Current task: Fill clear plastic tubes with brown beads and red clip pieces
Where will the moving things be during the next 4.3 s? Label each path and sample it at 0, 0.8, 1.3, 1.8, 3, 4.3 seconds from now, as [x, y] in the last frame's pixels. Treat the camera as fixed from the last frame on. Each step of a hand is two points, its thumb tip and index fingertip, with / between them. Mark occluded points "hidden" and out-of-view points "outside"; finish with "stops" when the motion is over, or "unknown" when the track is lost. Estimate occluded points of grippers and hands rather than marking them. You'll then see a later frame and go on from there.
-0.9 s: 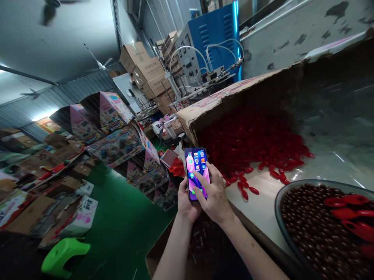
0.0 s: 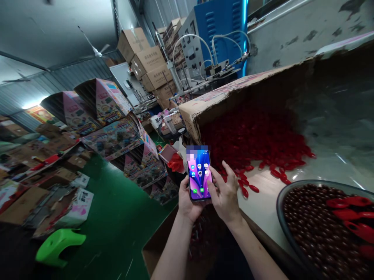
left hand: [190, 176]/[206, 173] [188, 175]/[200, 172] [186, 173]/[202, 168] stops
right hand: [211, 181]/[210, 167] [209, 185]/[206, 171] [214, 186]/[212, 172] [210, 192]/[204, 182] [201, 188]/[197, 176] [211, 186]/[208, 173]

